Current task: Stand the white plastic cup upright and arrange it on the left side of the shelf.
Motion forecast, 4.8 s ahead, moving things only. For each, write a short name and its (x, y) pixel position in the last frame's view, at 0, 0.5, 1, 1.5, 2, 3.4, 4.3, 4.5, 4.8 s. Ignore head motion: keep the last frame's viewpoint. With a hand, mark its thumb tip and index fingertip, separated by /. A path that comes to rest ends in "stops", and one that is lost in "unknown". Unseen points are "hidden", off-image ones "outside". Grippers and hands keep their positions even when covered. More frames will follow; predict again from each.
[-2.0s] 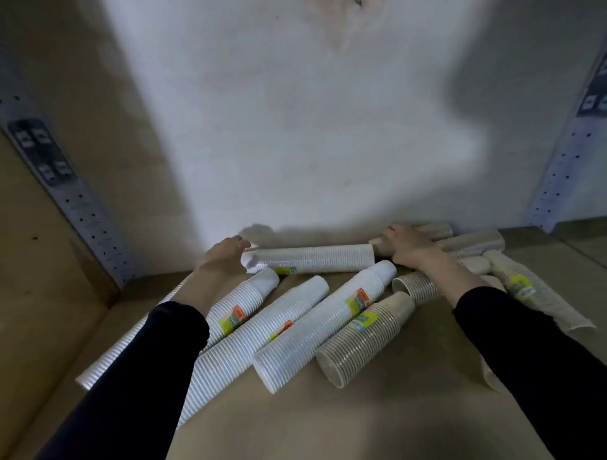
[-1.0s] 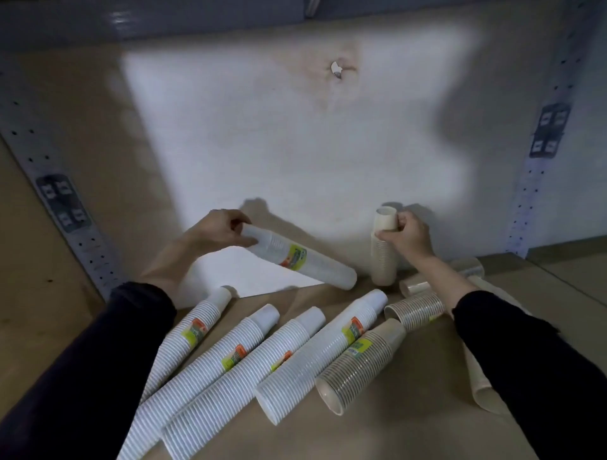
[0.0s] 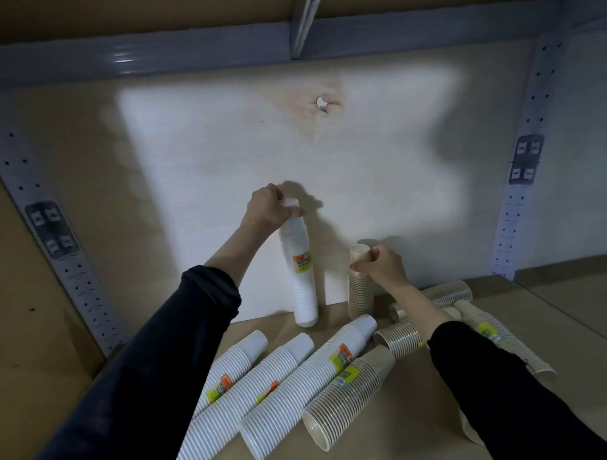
sleeve of white plastic cups: (162, 371) (162, 371) (162, 371) (162, 371) (119, 398) outside (21, 396) stops
sleeve of white plastic cups: (218, 382) (218, 382) (218, 382) (218, 382) (219, 392) (148, 350) (152, 347) stops
left hand: (304, 208)/(280, 196) (267, 236)/(255, 226) (190, 296)/(179, 284) (203, 315)/(196, 303) (211, 322)/(206, 312) (25, 308)/outside (60, 273)/(48, 240) (140, 273)/(133, 244) (230, 291)/(223, 264)
right hand: (350, 266)/(363, 262) (348, 281)/(356, 282) (258, 319)/(269, 320) (246, 332)/(261, 335) (246, 337)/(257, 337) (102, 281)/(116, 274) (189, 257)/(214, 240) (249, 259)/(269, 250) (320, 283)/(337, 273)

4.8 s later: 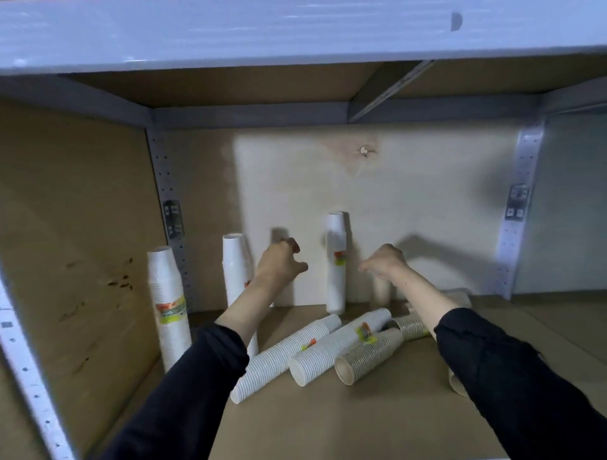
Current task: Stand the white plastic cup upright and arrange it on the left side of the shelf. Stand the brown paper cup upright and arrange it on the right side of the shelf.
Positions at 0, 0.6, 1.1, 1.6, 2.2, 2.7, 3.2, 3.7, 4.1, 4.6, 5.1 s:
sleeve of white plastic cups: (285, 356) (285, 356) (285, 356) (302, 338) (292, 296) (285, 302) stops
sleeve of white plastic cups: (340, 345) (340, 345) (340, 345) (333, 349) (321, 295) (326, 290) (324, 291) (318, 298) (314, 289) stops
left hand: (300, 263)/(294, 248) (325, 305)/(316, 297) (343, 324)/(330, 321) (338, 309)/(324, 307) (296, 243)/(280, 248) (295, 246)/(281, 244) (291, 248)/(279, 249) (288, 248)/(273, 236) (293, 231)/(285, 222) (362, 253)/(360, 245) (401, 283)/(399, 276)
right hand: (356, 268)/(367, 265) (380, 300)/(387, 301) (373, 310)/(380, 310) (370, 304)/(372, 305) (312, 243)/(318, 235) (318, 248)/(317, 233) (312, 247)/(317, 235) (304, 244)/(312, 235) (318, 228)/(334, 235) (412, 267)/(418, 266) (456, 287)/(457, 283)

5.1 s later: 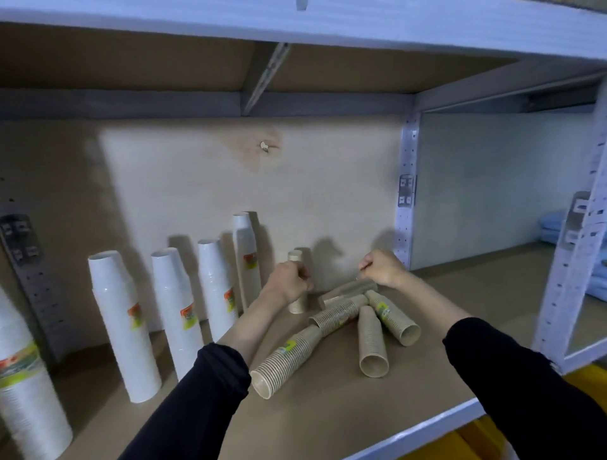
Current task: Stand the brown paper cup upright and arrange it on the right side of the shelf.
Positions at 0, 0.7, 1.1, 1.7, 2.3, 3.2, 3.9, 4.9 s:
sleeve of brown paper cups: (347, 291) (341, 290) (336, 292) (384, 259) (406, 277) stops
sleeve of brown paper cups: (339, 314) (339, 314) (344, 320) (343, 288) (341, 284) stops
sleeve of brown paper cups: (285, 361) (285, 361) (285, 361) (285, 361) (285, 361) (282, 362) (308, 309) (295, 319)
sleeve of brown paper cups: (393, 318) (393, 318) (393, 318) (393, 318) (393, 318) (384, 319) (423, 298) (450, 315)
left hand: (308, 281)/(307, 273) (340, 307)/(331, 294) (357, 314)/(344, 303) (351, 291)/(337, 277) (347, 290)/(328, 279) (310, 339)/(293, 319) (319, 295)/(298, 288) (304, 306)/(281, 301)
right hand: (358, 277)/(359, 272) (344, 291)/(339, 278) (344, 291)/(338, 283) (376, 265)/(391, 255) (397, 281)/(415, 277) (369, 319)/(388, 309) (416, 311)/(422, 305) (432, 335)/(456, 326)

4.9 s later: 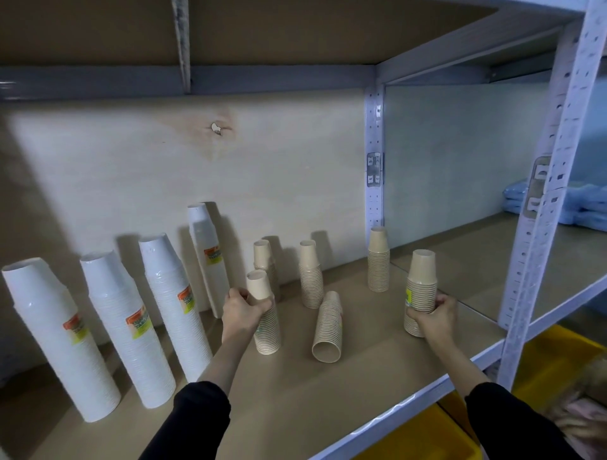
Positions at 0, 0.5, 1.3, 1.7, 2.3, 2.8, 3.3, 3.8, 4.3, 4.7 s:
sleeve of brown paper cups: (329, 327) (329, 327) (327, 328) (324, 325) (321, 312) (320, 312) (318, 316) (318, 317) (324, 317) (315, 320)
left hand: (271, 298)/(248, 295) (262, 325)/(242, 314) (259, 367)/(253, 356) (259, 367)/(253, 357) (259, 368)/(254, 355) (250, 328)/(245, 316) (253, 278)/(251, 262) (262, 282)/(261, 276) (259, 284)/(260, 274) (265, 287)/(264, 277)
right hand: (404, 314)/(428, 303) (404, 322)/(427, 320) (326, 313)/(344, 320) (313, 319)/(329, 320) (310, 335)/(335, 316) (329, 317)/(340, 298) (315, 274)/(311, 263) (311, 274)/(308, 278) (316, 284)/(318, 275) (304, 284)/(308, 281)

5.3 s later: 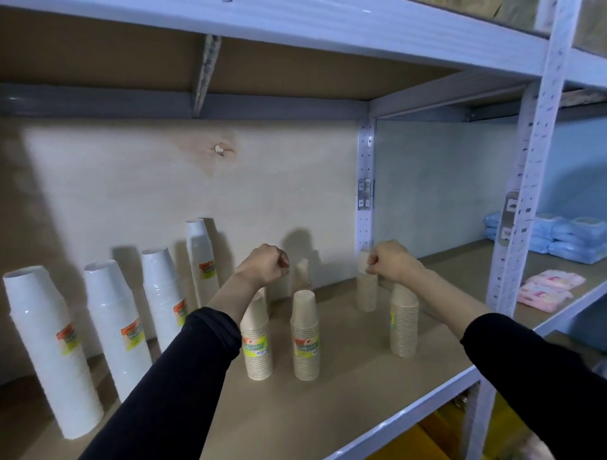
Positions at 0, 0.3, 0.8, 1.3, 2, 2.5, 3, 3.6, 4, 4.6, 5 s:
sleeve of brown paper cups: (256, 276) (256, 276) (256, 276) (256, 276) (256, 276) (256, 276) (256, 276) (260, 287) (261, 288) stops
sleeve of brown paper cups: (367, 283) (367, 283) (367, 283) (367, 283) (367, 283) (367, 283) (367, 283) (366, 277) (365, 277) (358, 280) (353, 278)
sleeve of brown paper cups: (404, 318) (405, 314) (404, 315) (401, 316) (395, 314) (393, 310) (389, 307) stops
left hand: (286, 267)/(287, 264) (302, 258)/(303, 254) (310, 260)/(302, 256) (304, 264)/(304, 260) (308, 267)/(302, 263) (300, 270)/(303, 266) (299, 257)/(299, 259) (270, 258)/(261, 258) (261, 260)/(255, 256) (264, 263)/(259, 262) (263, 262)/(262, 260)
right hand: (369, 265)/(369, 263) (390, 273)/(396, 266) (390, 277)/(399, 274) (392, 276)/(395, 274) (388, 281)/(389, 277) (394, 284)/(386, 277) (379, 261)/(375, 256) (369, 254)/(370, 253) (363, 255)/(364, 251) (352, 260)/(354, 254) (355, 258)/(351, 255)

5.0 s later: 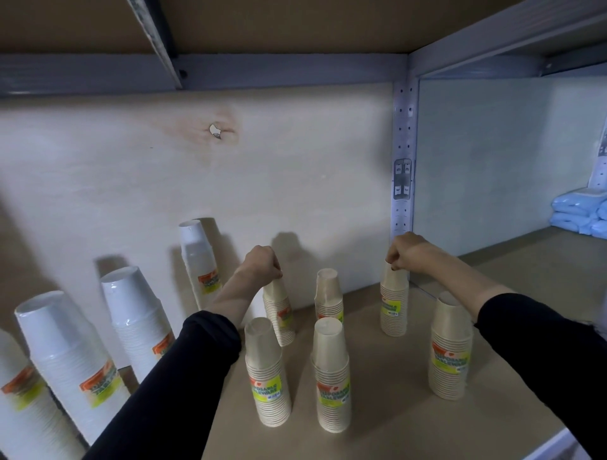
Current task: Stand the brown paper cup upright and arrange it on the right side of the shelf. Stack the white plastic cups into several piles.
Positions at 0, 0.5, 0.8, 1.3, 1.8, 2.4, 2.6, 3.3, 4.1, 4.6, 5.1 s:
sleeve of white plastic cups: (202, 272) (202, 272) (202, 272) (202, 272) (202, 272) (202, 272) (202, 272) (202, 272) (202, 272) (202, 272) (205, 289)
sleeve of white plastic cups: (78, 375) (78, 375) (78, 375) (78, 375) (78, 375) (78, 375) (89, 402) (103, 395) (107, 392) stops
sleeve of white plastic cups: (140, 330) (140, 330) (140, 330) (140, 330) (140, 330) (140, 330) (140, 330) (162, 367) (173, 366) (174, 359) (174, 359)
sleeve of brown paper cups: (279, 309) (278, 309) (277, 311) (265, 310) (265, 310) (265, 310) (265, 310) (265, 310) (265, 310) (265, 310) hidden
sleeve of brown paper cups: (395, 298) (389, 301) (389, 302) (385, 318) stops
left hand: (277, 270)/(276, 266) (273, 274)/(278, 269) (279, 268)/(280, 262) (284, 272)/(285, 262) (266, 275)/(273, 258) (74, 274)/(84, 251) (58, 287)/(64, 269) (67, 295)/(80, 282) (51, 292)/(65, 288) outside outside
right hand: (394, 264)/(388, 260) (395, 266)/(386, 260) (386, 262)/(383, 258) (357, 273)/(359, 266) (325, 278)/(327, 272) (176, 278)/(182, 252) (126, 275)/(130, 247) (117, 287)/(126, 274) (122, 277)/(144, 268) (179, 228)/(192, 228) (192, 233)/(193, 221)

